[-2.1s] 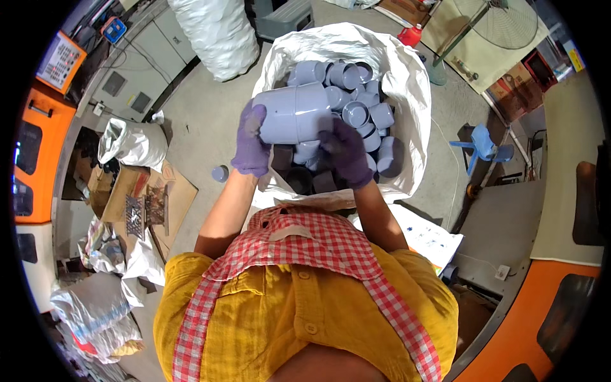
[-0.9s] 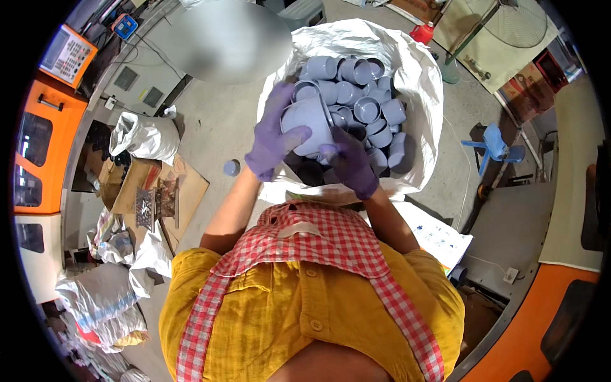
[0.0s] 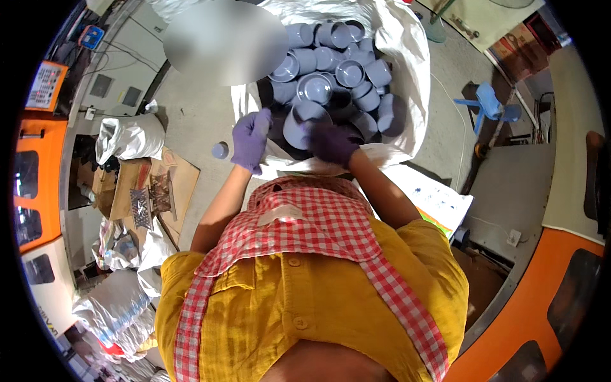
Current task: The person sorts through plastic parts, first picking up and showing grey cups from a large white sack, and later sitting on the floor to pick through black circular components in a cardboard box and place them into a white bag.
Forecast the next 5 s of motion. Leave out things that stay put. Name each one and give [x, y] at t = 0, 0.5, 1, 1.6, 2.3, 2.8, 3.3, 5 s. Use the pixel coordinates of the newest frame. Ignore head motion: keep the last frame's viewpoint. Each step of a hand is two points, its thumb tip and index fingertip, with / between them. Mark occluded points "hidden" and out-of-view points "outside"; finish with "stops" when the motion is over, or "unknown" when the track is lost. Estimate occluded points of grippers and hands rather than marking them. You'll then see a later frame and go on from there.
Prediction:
pair of grey plastic cups: hidden hidden hidden [371, 85] [376, 78] [381, 84] [388, 98] hidden
large white sack of cups: [332, 86] [335, 89] [333, 83] [337, 86] [334, 84] [338, 84] [337, 91] [361, 104]
left hand: [263, 114]/[268, 119] [293, 158]/[295, 157] [286, 179]/[290, 175] [296, 152]/[300, 150] [300, 158]/[303, 154] [299, 162]/[304, 157] [250, 155]/[254, 149] [222, 203]/[217, 203]
right hand: [305, 144]/[304, 132] [352, 124]/[353, 111] [359, 113]/[361, 109] [374, 96]/[369, 88] [389, 79]/[379, 73] [389, 92]/[386, 90] [380, 112]/[384, 106] [212, 160]/[215, 145]

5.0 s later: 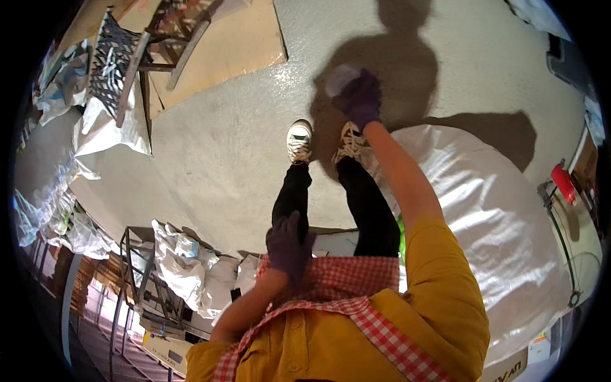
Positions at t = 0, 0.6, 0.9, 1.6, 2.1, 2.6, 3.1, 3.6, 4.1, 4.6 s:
grey plastic cup: [344, 84] outside outside outside hidden hidden hidden hidden hidden hidden
grey plastic cup: hidden hidden hidden [352, 263] [352, 263] [352, 263] [352, 263] [352, 263] [344, 257] [366, 307]
grey plastic cup: hidden hidden hidden [340, 266] [340, 266] [340, 266] [340, 266] [342, 267] [337, 264] [366, 307]
grey plastic cup: hidden hidden hidden [339, 272] [339, 272] [339, 272] [331, 265] [325, 273] [321, 269] [352, 307]
left hand: [310, 233]/[295, 212] outside outside outside [359, 323]/[360, 317] [321, 293]/[320, 288] [315, 295]/[316, 291] [314, 295]/[315, 290] [314, 294]/[315, 289] [323, 288]/[323, 280]
right hand: [336, 96]/[363, 73] outside outside [351, 342]/[350, 340] [320, 309]/[321, 307] [334, 280]/[335, 281] [330, 263]/[331, 261] [336, 260]/[330, 262] [329, 251]/[326, 252] [355, 295]/[357, 297]

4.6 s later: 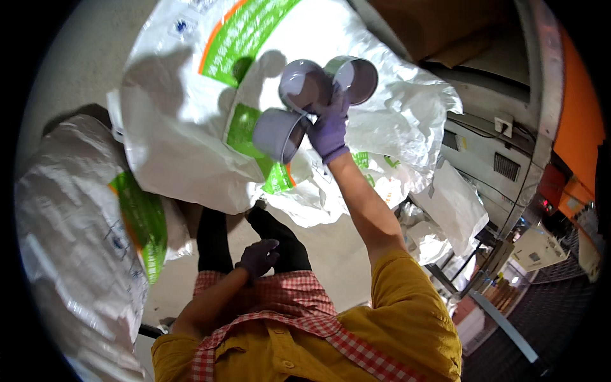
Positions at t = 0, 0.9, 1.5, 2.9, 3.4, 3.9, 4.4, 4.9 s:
grey plastic cup: [352, 80] hidden hidden hidden hidden hidden [200, 368] hidden
left hand: [278, 254]/[277, 243] [232, 341]/[233, 319] [168, 367]/[161, 347] outside/[137, 372] unknown

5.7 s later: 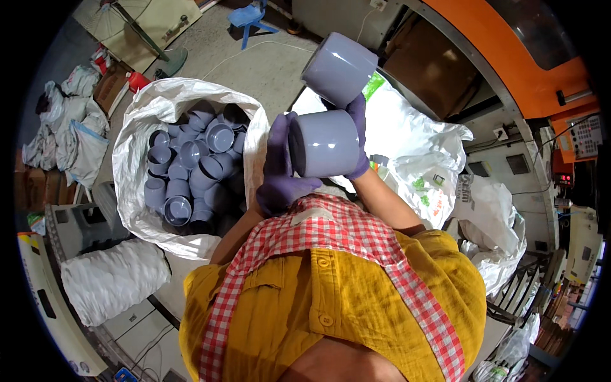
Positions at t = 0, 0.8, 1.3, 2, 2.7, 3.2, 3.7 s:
grey plastic cup: [340, 69] [301, 86] [301, 95] [298, 114] [213, 122] [208, 138] [208, 138]
grey plastic cup: [325, 143] [313, 147] [314, 159] [316, 176] [304, 163] [307, 161] [307, 168]
left hand: [319, 184]/[287, 121] [301, 186]/[286, 122] [282, 138]/[278, 117] [301, 146]/[291, 144] [233, 143]/[232, 135] [297, 168]/[291, 154] [273, 145]/[290, 143]
right hand: [327, 110]/[341, 80] [316, 125]/[317, 107] [316, 135]/[311, 122] [322, 148]/[314, 142] [314, 137]/[313, 131] [322, 136]/[320, 129] [324, 145]/[321, 136]

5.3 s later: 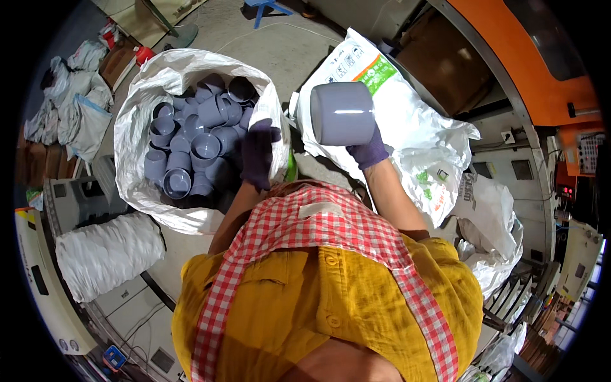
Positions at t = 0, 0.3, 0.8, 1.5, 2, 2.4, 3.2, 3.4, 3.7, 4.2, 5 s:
grey plastic cup: [342, 114] [323, 109] hidden hidden hidden hidden hidden hidden hidden hidden hidden
grey plastic cup: hidden [386, 149] [386, 149] [383, 153] [378, 134] [386, 113] [354, 119] [361, 123] [356, 125] [364, 123] [390, 145]
left hand: [274, 131]/[274, 122] [290, 155]/[283, 135] [253, 156]/[251, 157] [286, 254]/[284, 254] [293, 234]/[290, 235] [308, 197]/[306, 197] [347, 137]/[340, 106] [357, 133]/[359, 108] [318, 112]/[356, 111] [312, 100]/[352, 111] [317, 111]/[351, 112]
right hand: [342, 119]/[341, 110] [332, 110]/[328, 102] [342, 138]/[342, 135] [383, 156]/[385, 153] [383, 153]/[380, 147] [390, 140]/[389, 135] [385, 165]/[383, 158] [384, 167]/[391, 150] [378, 163]/[390, 142] [386, 146]/[379, 149] [370, 151]/[370, 142]

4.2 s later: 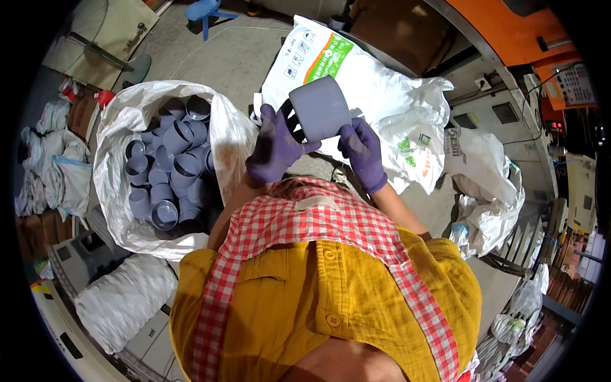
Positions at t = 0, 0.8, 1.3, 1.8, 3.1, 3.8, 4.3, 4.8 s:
grey plastic cup: [318, 110] [355, 124] [316, 115] hidden hidden hidden hidden hidden
grey plastic cup: [359, 120] [359, 120] [359, 120] [359, 120] [329, 104] [309, 91] [290, 87] [314, 112]
left hand: [260, 102]/[306, 100] [266, 112]/[304, 102] [276, 129]/[291, 129] [224, 148]/[212, 142] [294, 187]/[288, 186] [292, 88]/[303, 86] [259, 93]/[285, 85] [309, 132]/[276, 93]
right hand: [347, 127]/[341, 131] [336, 135]/[334, 126] [322, 132]/[316, 136] [359, 130]/[357, 133] [342, 124]/[338, 117] [348, 123]/[354, 107] [324, 122]/[326, 107] [334, 112]/[332, 104]

